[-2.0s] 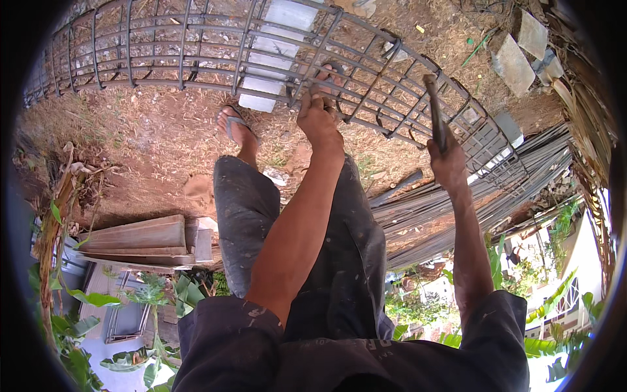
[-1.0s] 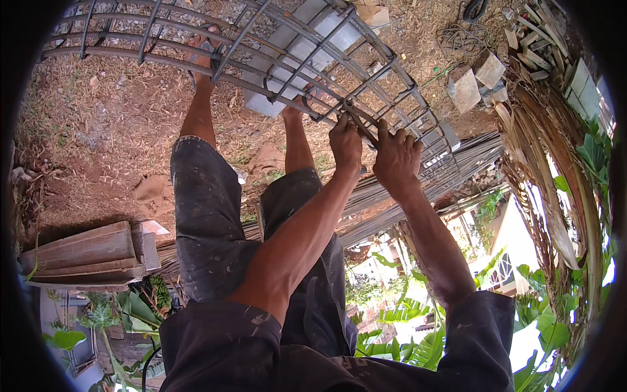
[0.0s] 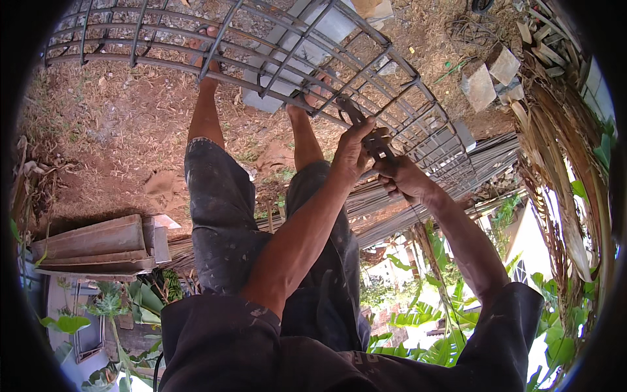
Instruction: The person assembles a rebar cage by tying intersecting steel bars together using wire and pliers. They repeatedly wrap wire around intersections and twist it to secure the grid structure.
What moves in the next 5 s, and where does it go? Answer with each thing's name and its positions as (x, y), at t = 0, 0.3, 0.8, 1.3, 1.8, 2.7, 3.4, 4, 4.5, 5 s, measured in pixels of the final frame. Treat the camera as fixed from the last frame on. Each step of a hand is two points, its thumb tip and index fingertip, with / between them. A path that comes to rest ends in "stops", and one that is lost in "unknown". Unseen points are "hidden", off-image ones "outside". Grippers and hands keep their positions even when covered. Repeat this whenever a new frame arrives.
steel tying pliers: (372, 141) (370, 133) (367, 129) (354, 169) (392, 149) (399, 113) stops
thin tie wire: hidden hidden hidden hidden (376, 195) (285, 162) (236, 118) (234, 100) (209, 58) (208, 51)
left hand: (370, 117)/(376, 122) (376, 113)/(377, 122) (372, 113)/(369, 123) (337, 137)/(330, 123) (377, 193)/(374, 194) (285, 131)/(297, 130) (243, 101)/(235, 114) (227, 90)/(223, 84) (192, 63)/(190, 50) (193, 60)/(204, 42)
right hand: (378, 171)/(376, 172) (378, 181)/(391, 153) (373, 177)/(376, 172) (346, 196)/(333, 196) (382, 159)/(364, 145) (293, 160)/(278, 162) (238, 133)/(233, 128) (242, 115)/(239, 106) (233, 61)/(242, 53) (203, 63)/(221, 52)

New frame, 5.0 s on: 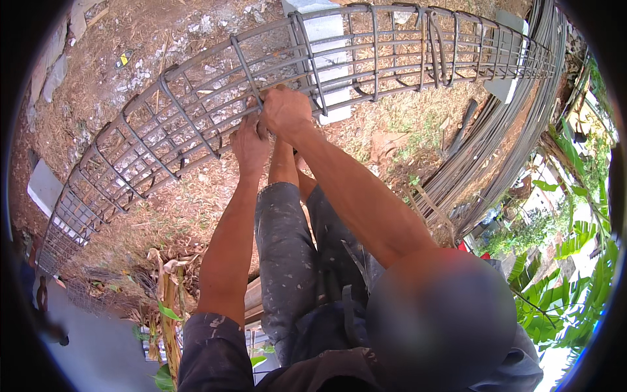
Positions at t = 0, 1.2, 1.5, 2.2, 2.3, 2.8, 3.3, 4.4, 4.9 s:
steel tying pliers: (437, 47) (437, 47) (437, 47) (437, 47) (437, 47) (437, 47) (437, 47) (454, 51) (318, 92)
thin tie wire: (265, 112) (276, 115) (284, 121) (264, 115) (268, 116) (275, 111) (261, 97) (310, 128) (300, 119)
left hand: (260, 125)/(256, 108) (258, 125)/(248, 116) (242, 114)/(236, 105) (259, 107)/(254, 104) (263, 108)/(258, 102) (263, 108)/(262, 96) (266, 106)/(254, 86) (268, 121)/(282, 112) (277, 106)/(283, 95)
right hand: (267, 123)/(273, 107) (295, 103)/(292, 99) (288, 120)/(285, 115) (267, 115)/(264, 111) (270, 114)/(267, 111) (284, 115)/(286, 117) (267, 97)/(267, 90) (446, 59)/(454, 45) (349, 106)/(319, 75)

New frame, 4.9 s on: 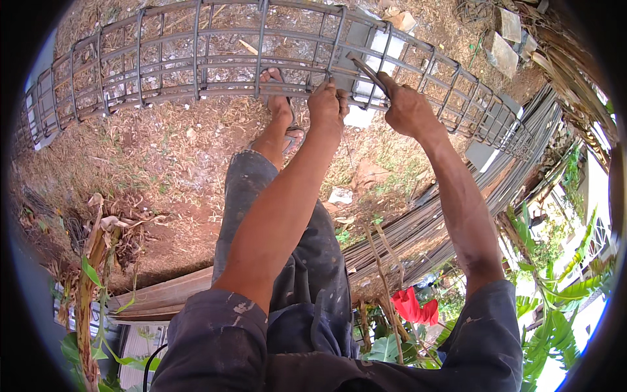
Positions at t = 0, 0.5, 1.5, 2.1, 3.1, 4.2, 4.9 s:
steel tying pliers: (380, 84) (365, 90) (379, 105) (378, 107) (403, 79) (393, 87) (393, 87)
thin tie wire: (341, 104) (351, 105) hidden hidden (396, 148) (291, 116) (266, 50)
left hand: (330, 82)/(335, 77) (351, 96)/(353, 88) (363, 80)/(371, 88) (370, 85)/(374, 98) (388, 136)/(394, 142) (280, 98)/(275, 91) (256, 39)/(255, 37)
right hand: (399, 106)/(384, 74) (383, 112)/(373, 86) (391, 130)/(396, 143) (397, 140)/(403, 130) (387, 106)/(406, 93) (305, 129)/(300, 121) (278, 60)/(282, 61)

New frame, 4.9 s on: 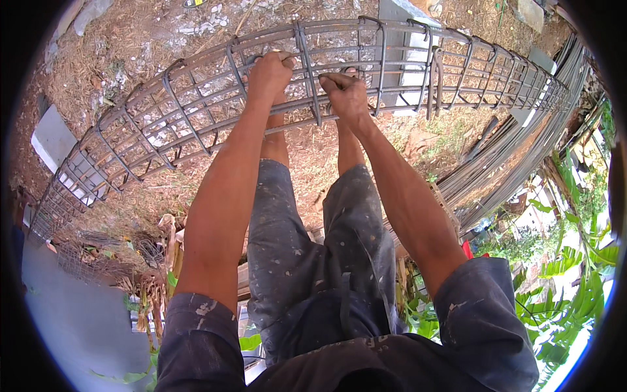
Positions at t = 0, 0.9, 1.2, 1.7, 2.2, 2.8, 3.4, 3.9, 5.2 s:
steel tying pliers: (434, 81) (434, 81) (434, 81) (434, 81) (434, 81) (435, 82) (458, 86) (380, 76) (373, 37)
thin tie wire: (309, 72) (310, 74) (314, 75) (309, 73) (320, 83) (369, 110) (365, 116) (375, 118) hidden
left hand: (296, 63)/(292, 58) (291, 79)/(305, 68) (298, 77)/(308, 66) (306, 76)/(308, 41) (308, 72)/(308, 41) (320, 86)/(330, 84) (326, 79)/(334, 71) (337, 77)/(343, 68) (341, 50)/(355, 41)
right hand: (325, 81)/(327, 78) (317, 80)/(314, 82) (314, 86)/(313, 86) (318, 82)/(315, 80) (332, 96)/(332, 95) (422, 92)/(441, 79) (449, 89)/(455, 83) (402, 100)/(381, 69) (405, 34)/(393, 16)

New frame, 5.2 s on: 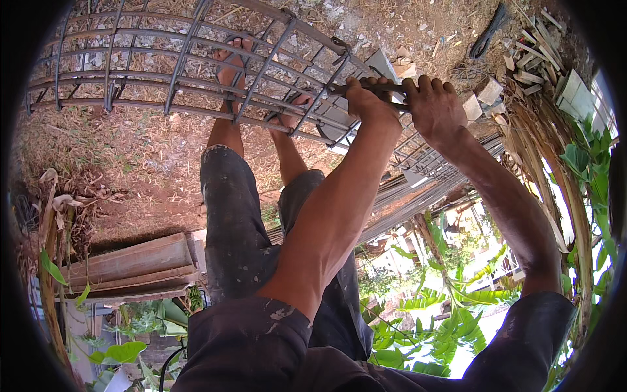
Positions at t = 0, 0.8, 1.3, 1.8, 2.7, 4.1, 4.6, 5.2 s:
steel tying pliers: (384, 93) (361, 117) (360, 131) (363, 128) (347, 151) (356, 111) (367, 121) (373, 116)
thin tie wire: hidden hidden hidden hidden (278, 164) (228, 159) (219, 138) (260, 152)
left hand: (343, 83)/(362, 85) (367, 98)/(364, 102) (363, 105)/(360, 112) (357, 100)/(357, 104) (284, 134)/(288, 132) (234, 143)/(234, 141) (226, 130)/(226, 130) (241, 141)/(238, 130)
right hand: (411, 108)/(413, 92) (378, 153)/(390, 142) (364, 166)/(366, 174) (363, 155)/(367, 162) (325, 166)/(335, 155) (330, 132)/(352, 125) (348, 133)/(367, 130) (274, 163)/(274, 161)

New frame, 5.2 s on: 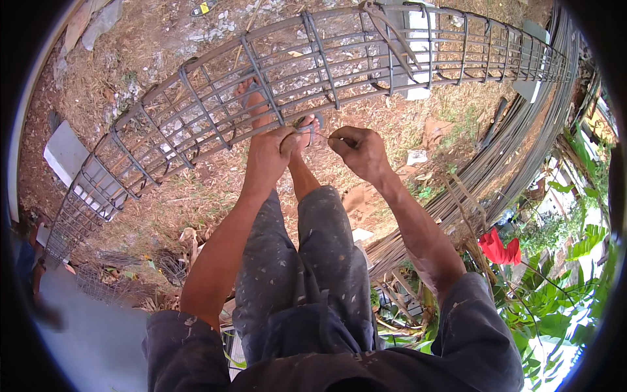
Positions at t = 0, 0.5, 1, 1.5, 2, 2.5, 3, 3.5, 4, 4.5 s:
steel tying pliers: (394, 41) (394, 41) (394, 41) (394, 41) (394, 41) (396, 40) (278, 154) (277, 156) (292, 152) (321, 138)
thin tie wire: (317, 134) (278, 103) (276, 109) (263, 129) (269, 120) (268, 111) (267, 119) (270, 116) hidden hidden
left hand: (293, 135)/(290, 127) (272, 112)/(270, 105) (269, 104)/(266, 109) (274, 108)/(258, 108) (269, 112)/(253, 108) (269, 111)/(266, 115) (265, 114)/(268, 116) (273, 116)/(272, 121) (298, 126)/(304, 133) (316, 116)/(324, 125)
right hand: (335, 138)/(336, 136) (284, 101)/(289, 99) (284, 116)/(281, 110) (236, 138)/(233, 130) (278, 121)/(274, 113) (404, 58)/(407, 43) (275, 176)/(282, 152) (273, 174)/(284, 147) (289, 191)/(308, 169) (334, 171)/(345, 152)

